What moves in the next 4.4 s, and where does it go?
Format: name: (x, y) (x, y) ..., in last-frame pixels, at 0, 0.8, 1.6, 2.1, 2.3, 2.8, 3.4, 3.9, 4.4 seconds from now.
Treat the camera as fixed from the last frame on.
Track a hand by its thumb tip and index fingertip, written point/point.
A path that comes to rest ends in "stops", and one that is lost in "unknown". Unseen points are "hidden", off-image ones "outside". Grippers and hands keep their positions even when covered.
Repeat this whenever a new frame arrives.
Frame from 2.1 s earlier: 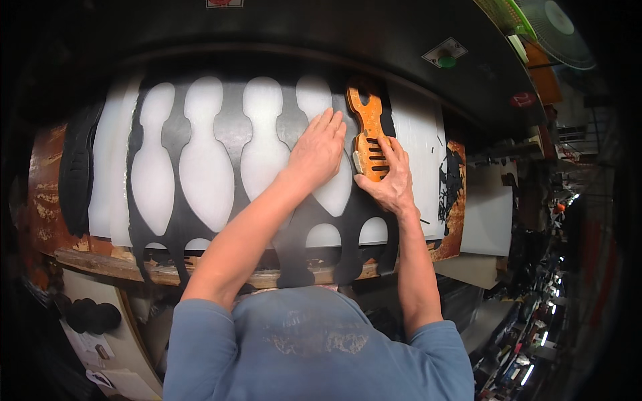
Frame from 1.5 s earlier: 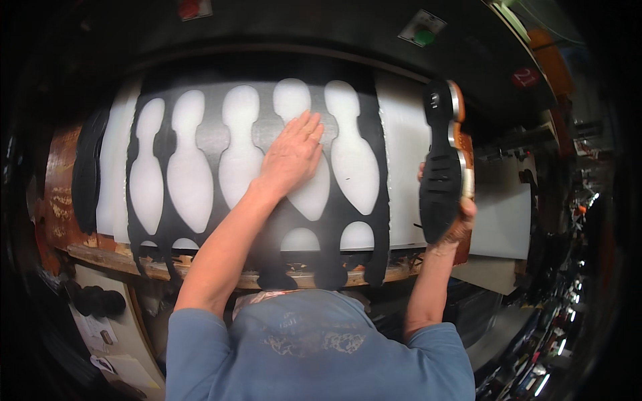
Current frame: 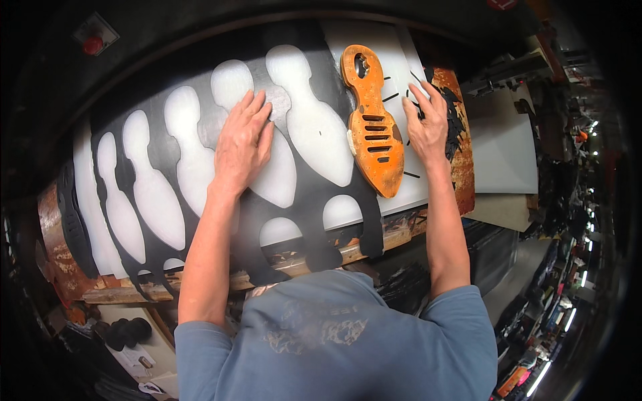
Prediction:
orange sole-shaped cutting die: (372, 120) (369, 116) (357, 136) (359, 141) (345, 123) (342, 122) (349, 119) (344, 120) (362, 126)
black rubber sheet with cutouts: (216, 165) (216, 165) (216, 165) (216, 165) (216, 165) (216, 165) (216, 165) (216, 165) (202, 169)
black slotted rubber sole: hidden hidden (334, 141) (223, 149) (221, 148) (144, 156) (73, 224) stops
left hand: (267, 125)/(267, 105) (268, 125)/(268, 106) (372, 232)/(347, 164) (188, 205)/(203, 199) (197, 207)/(190, 189) (134, 205)/(125, 193) (99, 183)/(92, 174) (217, 94)/(200, 84) (214, 88)/(202, 86)
right hand: (408, 102)/(412, 86) (356, 168)/(385, 118) (367, 184)/(350, 145) (373, 192)/(363, 139) (334, 190)/(357, 134) (340, 181)/(350, 136) (346, 177)/(361, 132) (336, 178)/(356, 129) (357, 174)/(372, 127)

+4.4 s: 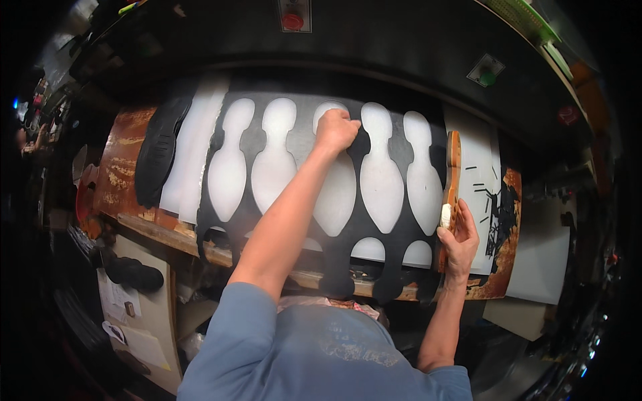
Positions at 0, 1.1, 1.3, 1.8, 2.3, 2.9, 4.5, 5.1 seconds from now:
orange sole-shaped cutting die: (451, 195) (414, 182) (414, 183) (328, 145) (300, 148) (298, 150) hidden hidden
black rubber sheet with cutouts: (316, 175) (330, 189) (330, 189) (330, 189) (330, 189) (330, 189) (328, 198) (322, 191)
worn wooden sliding table with white cutting board: (316, 192) (316, 192) (316, 192) (316, 192) (316, 192) (316, 192) (353, 203) (351, 197)
left hand: (356, 119)/(343, 112) (287, 186)/(286, 172) (262, 154)/(251, 133) (259, 158)/(244, 138) (258, 158)/(247, 138) (249, 155)/(243, 142) (286, 224)/(278, 231) (316, 232)/(306, 232)
right hand: (439, 229)/(457, 199) (405, 229)/(420, 192) (406, 230)/(421, 193) (340, 204)/(339, 156) (324, 206)/(332, 145) (328, 206)/(332, 157) (413, 247)/(414, 251) (381, 247)/(383, 248)

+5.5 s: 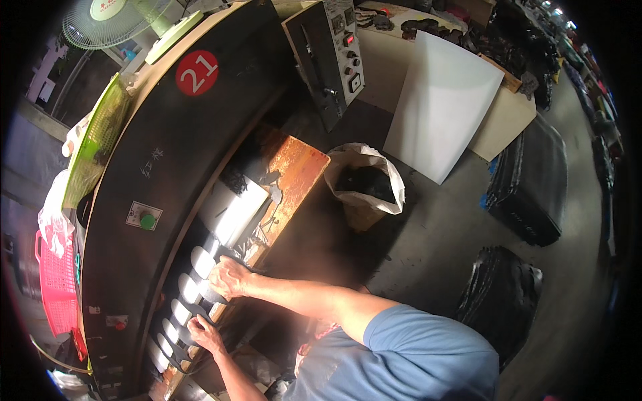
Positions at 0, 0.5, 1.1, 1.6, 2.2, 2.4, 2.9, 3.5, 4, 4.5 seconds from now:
orange sole-shaped cutting die: hidden hidden (155, 297) (155, 297) (150, 291) (140, 283) (152, 277) (154, 268) (173, 265) (164, 264)
black rubber sheet with cutouts: (187, 298) (181, 285) (182, 276) (189, 281) (178, 285) stops
black slotted rubber sole: hidden hidden hidden hidden hidden hidden (151, 281) (157, 303) (134, 334) (135, 347)
worn wooden sliding table with white cutting board: (215, 271) (209, 261) (209, 258) (209, 290) (201, 297) stops
left hand: (197, 315)/(198, 320) (198, 318)/(199, 323) (200, 317)/(202, 324) (211, 315)/(210, 319) (158, 307)/(148, 304) (159, 307)/(149, 305) (171, 305)/(159, 289) (159, 333)/(162, 329) (139, 351)/(138, 352) (154, 315)/(145, 313)
right hand: (216, 288)/(222, 287) (218, 291)/(223, 290) (220, 293)/(226, 291) (183, 286)/(178, 273) (166, 303)/(151, 289) (144, 289)/(142, 276) (152, 288)/(157, 273) (159, 286)/(163, 262) (194, 287)/(175, 266) (184, 286)/(167, 263)

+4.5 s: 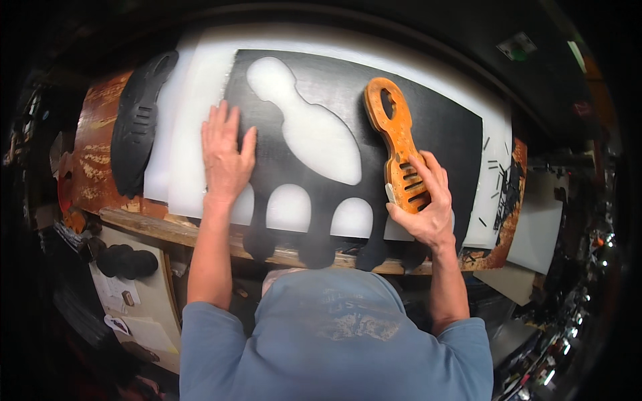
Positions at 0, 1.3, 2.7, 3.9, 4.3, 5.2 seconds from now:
orange sole-shaped cutting die: (400, 149) (380, 129) hidden (377, 117) (461, 119) (475, 193)
black rubber sheet with cutouts: (356, 150) (354, 173) (337, 163) (349, 158) stops
black slotted rubber sole: hidden hidden hidden hidden (446, 127) (433, 162)
worn wooden sliding table with white cutting board: (321, 160) (328, 174) (317, 156) (323, 167) stops
left hand: (247, 129)/(232, 108) (329, 241)/(333, 245) (353, 233)/(353, 230) (317, 102)/(310, 80) (317, 101)/(309, 81) (387, 172)/(382, 187)
right hand: (394, 207)/(408, 159) (396, 176)/(423, 141) (419, 231)/(421, 232) (396, 173)/(390, 123) (467, 163)/(452, 119) (500, 221)/(479, 184)

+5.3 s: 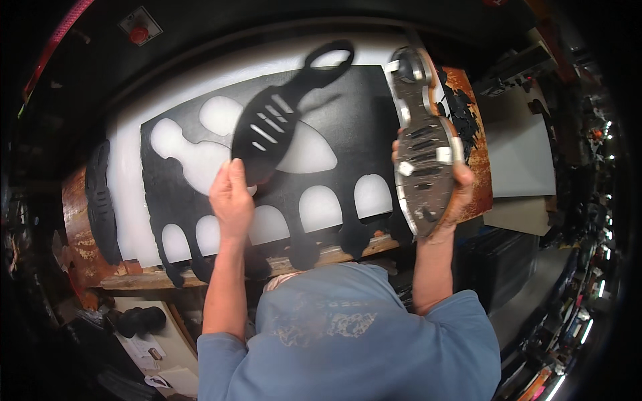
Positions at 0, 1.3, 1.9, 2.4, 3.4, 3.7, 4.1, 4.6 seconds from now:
orange sole-shaped cutting die: (421, 138) (409, 133) (411, 128) (476, 117) (411, 110) (407, 111) (428, 127) (427, 136)
black slotted rubber sole: (281, 110) (260, 124) (261, 126) (261, 125) (176, 140) (105, 193) (102, 200) (102, 200)
left hand: (242, 161)/(254, 173) (226, 173)/(237, 169) (230, 172)/(228, 156) (231, 172)/(229, 157) (160, 188)/(155, 180) (100, 227)/(96, 227) (130, 198)/(123, 189) (299, 123)/(289, 98)
right hand: (462, 165)/(424, 126) (432, 131)/(433, 125) (388, 157)/(421, 124) (512, 157)/(469, 105) (395, 151)/(416, 116) (387, 154)/(417, 117) (449, 162)/(430, 121) (469, 186)/(422, 128)

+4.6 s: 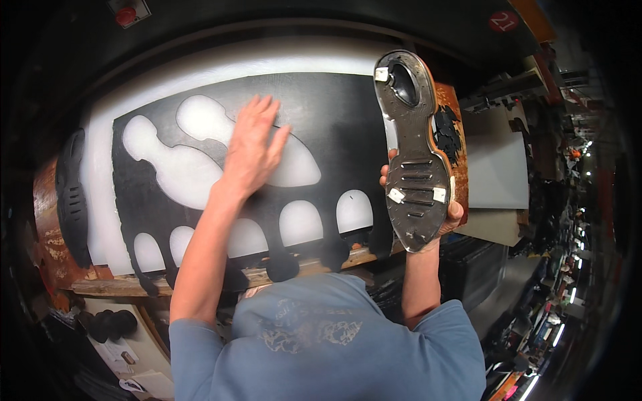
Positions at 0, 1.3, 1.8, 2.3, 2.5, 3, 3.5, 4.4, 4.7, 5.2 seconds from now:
orange sole-shaped cutting die: (413, 153) (326, 126) (325, 128) (322, 127) (322, 128) (321, 129) (324, 132) (345, 147) hidden hidden
black rubber sheet with cutouts: (251, 170) (251, 170) (251, 170) (251, 170) (251, 170) (251, 170) (251, 170) (249, 177) (245, 174) (263, 160)
worn wooden sliding table with white cutting board: (251, 180) (251, 180) (251, 180) (251, 180) (251, 180) (251, 180) (251, 180) (259, 185) (266, 180) (280, 155)
left hand: (283, 130)/(276, 104) (252, 102)/(249, 74) (243, 102)/(250, 77) (242, 89)/(251, 70) (241, 87)/(248, 69) (233, 83)/(239, 68) (219, 89)/(234, 69) (277, 247)/(276, 253) (264, 233)/(262, 237) (251, 214)/(242, 218)
right hand: (454, 207)/(409, 146) (353, 180)/(375, 130) (357, 180)/(376, 138) (354, 180)/(374, 138) (351, 180)/(374, 140) (364, 184)/(389, 148) (365, 183)/(383, 159) (393, 162)/(405, 151) (395, 145)/(397, 151) (370, 204)/(372, 203)

